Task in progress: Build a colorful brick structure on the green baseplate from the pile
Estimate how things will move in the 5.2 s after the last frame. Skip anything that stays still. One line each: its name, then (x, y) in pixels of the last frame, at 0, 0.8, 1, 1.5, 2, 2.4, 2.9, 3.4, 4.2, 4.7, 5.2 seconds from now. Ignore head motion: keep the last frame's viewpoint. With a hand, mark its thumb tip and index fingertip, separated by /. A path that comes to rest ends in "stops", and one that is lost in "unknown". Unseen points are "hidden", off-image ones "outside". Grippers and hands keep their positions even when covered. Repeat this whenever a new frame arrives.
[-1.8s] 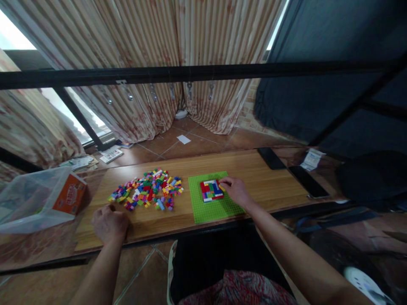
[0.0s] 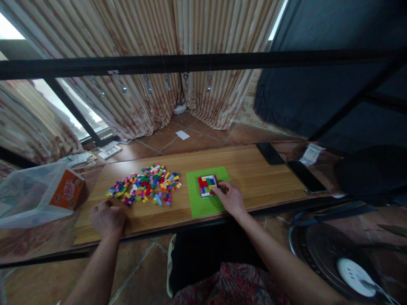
left hand: (111, 209)/(109, 202) (206, 185)/(200, 178) (206, 184)/(201, 179) (206, 189)/(202, 179) (207, 188)/(200, 179) (207, 185)/(200, 179) (207, 186)/(200, 179) (168, 215)/(165, 207) (135, 206)/(134, 198) (151, 183)/(149, 179) (145, 187)/(149, 180)

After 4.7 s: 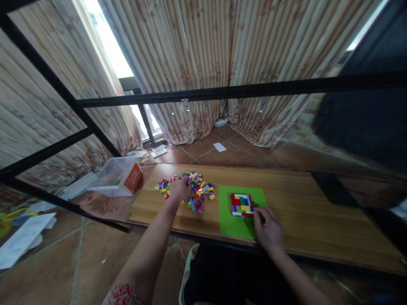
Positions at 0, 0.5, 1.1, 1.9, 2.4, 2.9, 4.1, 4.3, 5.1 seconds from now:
light blue brick: hidden hidden hidden (238, 192) hidden hidden hidden hidden (248, 202)
left hand: (190, 185)/(189, 181) (185, 187)/(189, 183) (192, 198)/(196, 191) (235, 194)/(240, 193) (246, 203)/(253, 209) (251, 200)/(253, 204) (246, 200)/(240, 191) (244, 200)/(239, 191) (171, 208)/(169, 203)
right hand: (256, 213)/(253, 211) (257, 212)/(253, 210) (256, 213)/(253, 211) (258, 212)/(253, 209) (258, 212)/(252, 210) (257, 212)/(252, 210) (258, 212)/(253, 210) (258, 212)/(252, 210) (268, 209)/(263, 208)

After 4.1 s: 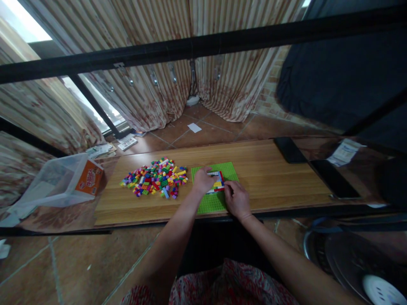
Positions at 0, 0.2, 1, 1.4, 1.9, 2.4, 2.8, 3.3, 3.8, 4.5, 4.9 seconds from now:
dark green brick: hidden hidden hidden hidden hidden hidden hidden hidden (168, 188) (207, 187) (207, 187)
left hand: (216, 177)/(211, 170) (215, 178)/(210, 170) (140, 203)/(138, 199) (127, 199)/(128, 192) stops
right hand: (226, 186)/(222, 185) (226, 186)/(222, 185) (234, 182)/(231, 181) (210, 194)/(206, 192) (166, 186)/(162, 182) (163, 186)/(166, 183) (164, 183)/(167, 184) (166, 183)/(167, 183) (168, 191)/(166, 189) (210, 189)/(205, 192) (214, 192)/(209, 193)

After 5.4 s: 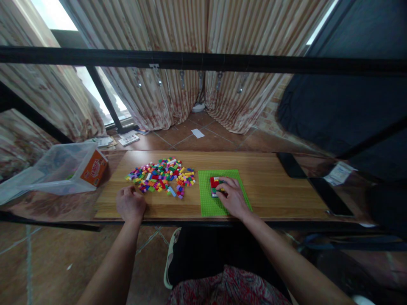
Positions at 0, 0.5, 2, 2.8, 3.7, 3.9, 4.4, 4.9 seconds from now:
left hand: (134, 192)/(135, 187) (135, 192)/(135, 188) (135, 193)/(135, 188) (134, 192)/(135, 187) (211, 187)/(212, 189) (211, 188)/(212, 189) (209, 186)/(211, 191) (177, 201)/(177, 199)
right hand: (218, 192)/(216, 191) (218, 192)/(213, 190) (217, 185)/(223, 176) (217, 186)/(220, 176) (221, 185)/(225, 178) (220, 186)/(224, 177) (232, 181)/(228, 177) (223, 204)/(237, 187)

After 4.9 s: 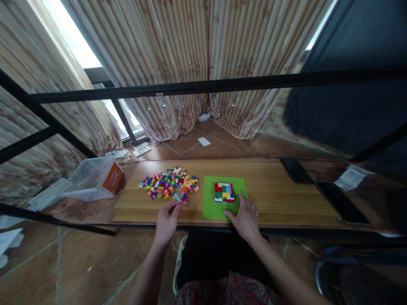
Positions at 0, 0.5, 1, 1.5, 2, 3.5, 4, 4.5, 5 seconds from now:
orange brick: hidden hidden hidden hidden (227, 197) (229, 183) stops
left hand: (181, 206)/(181, 204) (153, 197)/(155, 195) stops
right hand: (226, 210)/(239, 193) (219, 206)/(218, 194) (187, 192)/(181, 191) (184, 192)/(181, 188) (227, 200)/(223, 194) (231, 184)/(226, 182) (230, 185)/(225, 184) (233, 184)/(225, 176) (227, 183)/(226, 177)

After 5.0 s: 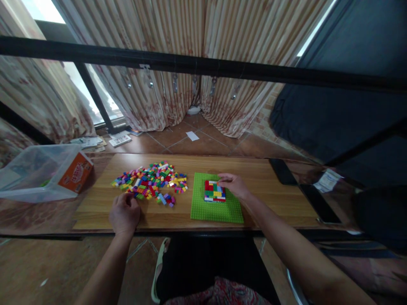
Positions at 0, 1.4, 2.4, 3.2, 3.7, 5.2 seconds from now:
red brick: hidden hidden hidden hidden (169, 191) (228, 192)
right hand: (218, 183)/(217, 177) (210, 206)/(211, 189) (183, 216)/(181, 204) (145, 200)/(141, 192) (168, 191)/(167, 187) (229, 194)/(225, 191)

